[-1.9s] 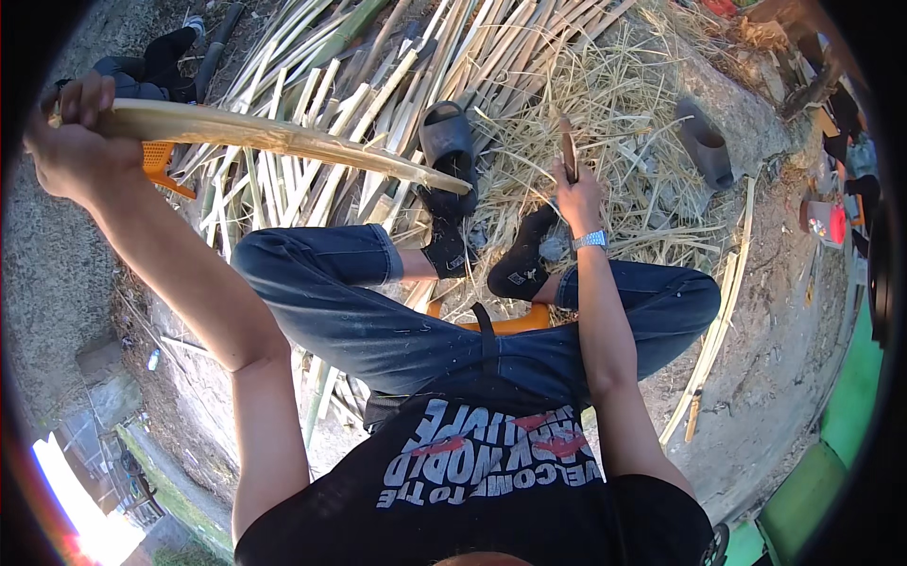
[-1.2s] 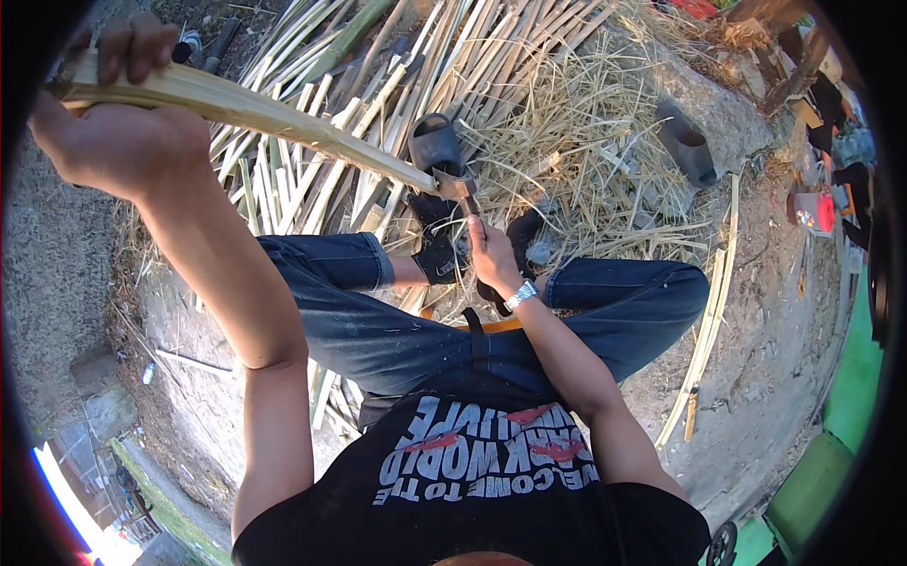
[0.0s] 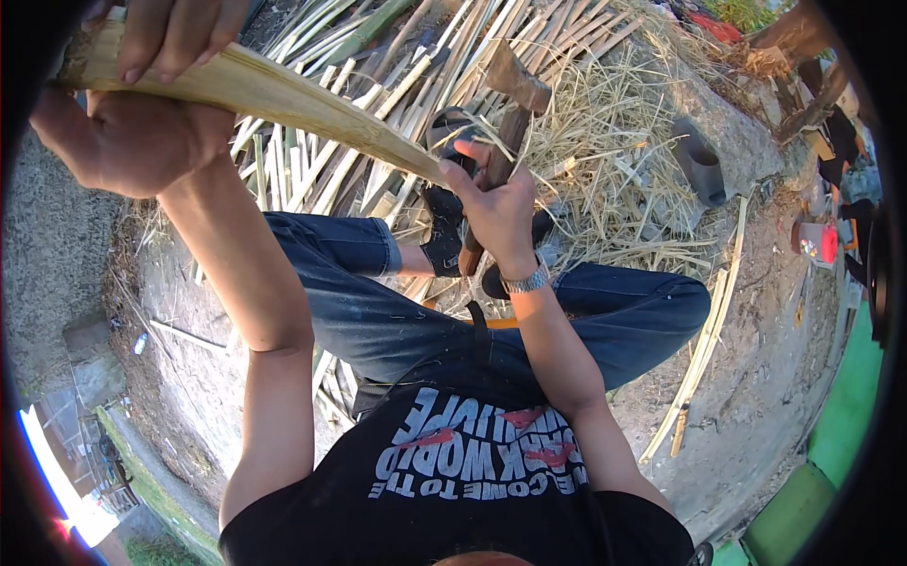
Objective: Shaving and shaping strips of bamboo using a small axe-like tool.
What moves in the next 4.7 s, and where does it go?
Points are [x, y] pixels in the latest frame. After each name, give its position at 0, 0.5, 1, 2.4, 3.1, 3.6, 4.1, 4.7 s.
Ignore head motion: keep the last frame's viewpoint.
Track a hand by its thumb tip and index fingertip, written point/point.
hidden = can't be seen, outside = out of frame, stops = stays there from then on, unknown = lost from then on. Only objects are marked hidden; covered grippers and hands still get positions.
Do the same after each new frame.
small axe with wooden handle: [506, 146] [545, 185] [539, 191] [529, 224] [554, 210] [531, 216] [571, 206] [537, 200]
tapered bamboo strip: [291, 96] [333, 122] [381, 153] [467, 129] [505, 133] [469, 115] [455, 128] [431, 124]
right hand: [446, 166]/[467, 171] [511, 178]/[526, 186] [554, 186]/[525, 219] [533, 210]/[520, 252] [564, 211]/[527, 243] [558, 188]/[520, 235] [564, 206]/[519, 231] [549, 172]/[518, 223]

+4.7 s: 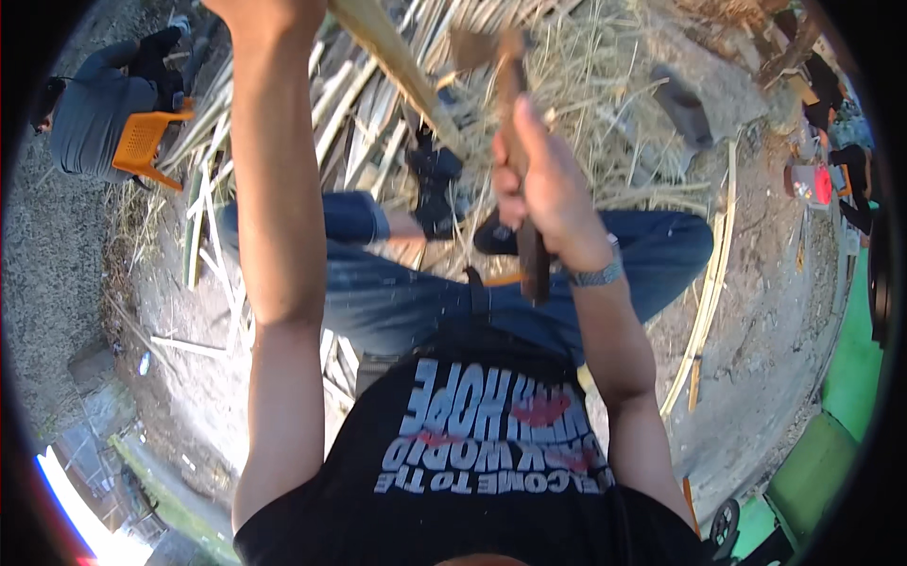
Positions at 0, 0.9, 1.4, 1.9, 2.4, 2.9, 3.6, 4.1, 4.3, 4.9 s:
small axe with wooden handle: [514, 127] [489, 144] [486, 170] [473, 139] [478, 120] [497, 163] [517, 153] [542, 150] [550, 142] [615, 116]
tapered bamboo strip: [390, 54] [405, 55] [367, 46] [361, 48] [353, 75] [325, 53] [314, 34] outside outside outside
right hand: [522, 94]/[499, 156] [496, 105]/[486, 161] [479, 141]/[482, 179] [476, 103]/[476, 154] [473, 97]/[476, 146] [498, 141]/[498, 179] [509, 139]/[511, 178] [549, 143]/[531, 189] [563, 141]/[535, 186] [647, 107]/[593, 159]

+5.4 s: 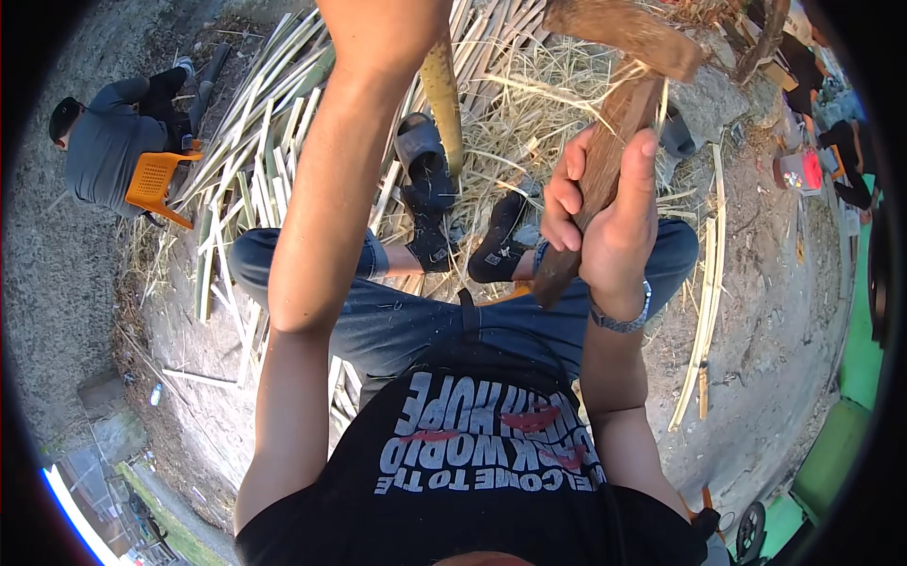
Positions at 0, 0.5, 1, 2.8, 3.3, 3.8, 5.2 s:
small axe with wooden handle: [616, 127] [577, 151] [504, 172] [523, 116] [499, 181] [477, 193] [486, 194]
tapered bamboo strip: [441, 85] [447, 96] [431, 89] hidden hidden [383, 66] hidden
right hand: [647, 131]/[565, 170] [564, 139]/[526, 196] [509, 144]/[497, 200] [524, 124]/[494, 166] [484, 175]/[496, 209] [477, 177]/[481, 209] [481, 192]/[481, 208]

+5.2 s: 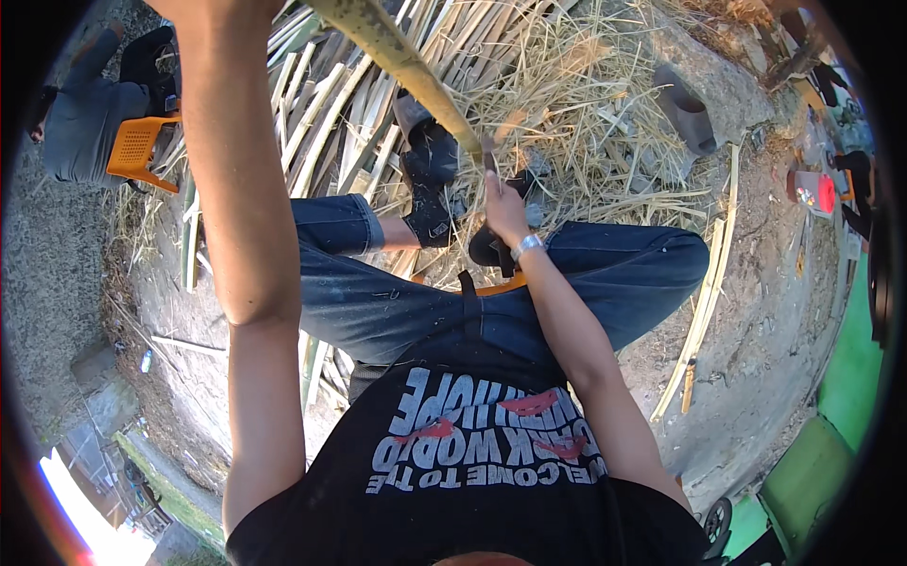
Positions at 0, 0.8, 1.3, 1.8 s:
small axe with wooden handle: [492, 173] [533, 155] [458, 153] [493, 154]
tapered bamboo strip: hidden [269, 59] [346, 28] [360, 46]
right hand: [486, 171]/[485, 186] [543, 150]/[518, 182] [475, 141]/[465, 180] [496, 125]/[485, 172]

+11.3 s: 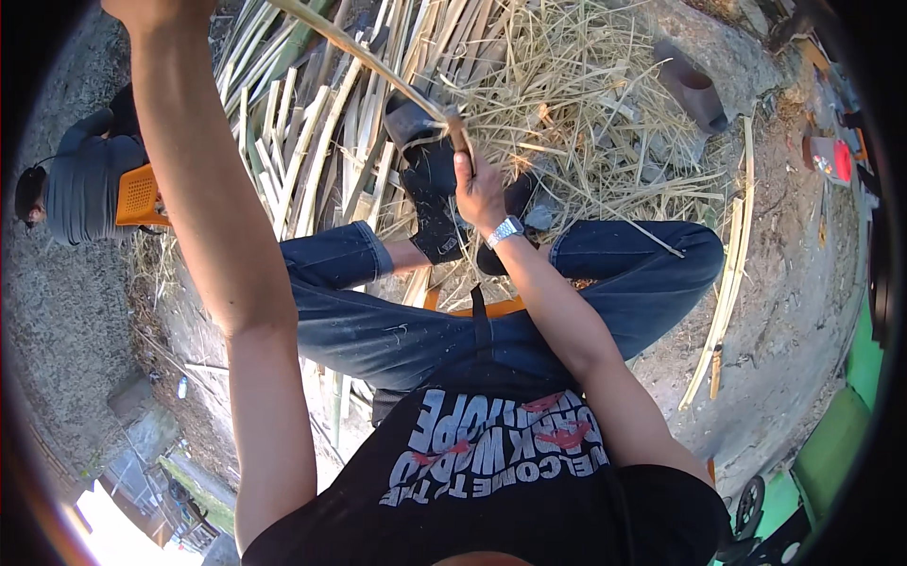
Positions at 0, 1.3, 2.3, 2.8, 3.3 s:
small axe with wooden handle: [463, 153] [482, 159] [626, 161] [711, 330] [643, 331]
tapered bamboo strip: [361, 57] [243, 130] [124, 339] hidden hidden
right hand: [457, 148]/[464, 166] [476, 155]/[478, 182] [615, 153]/[611, 171] [710, 316]/[702, 323] [693, 324]/[703, 329]

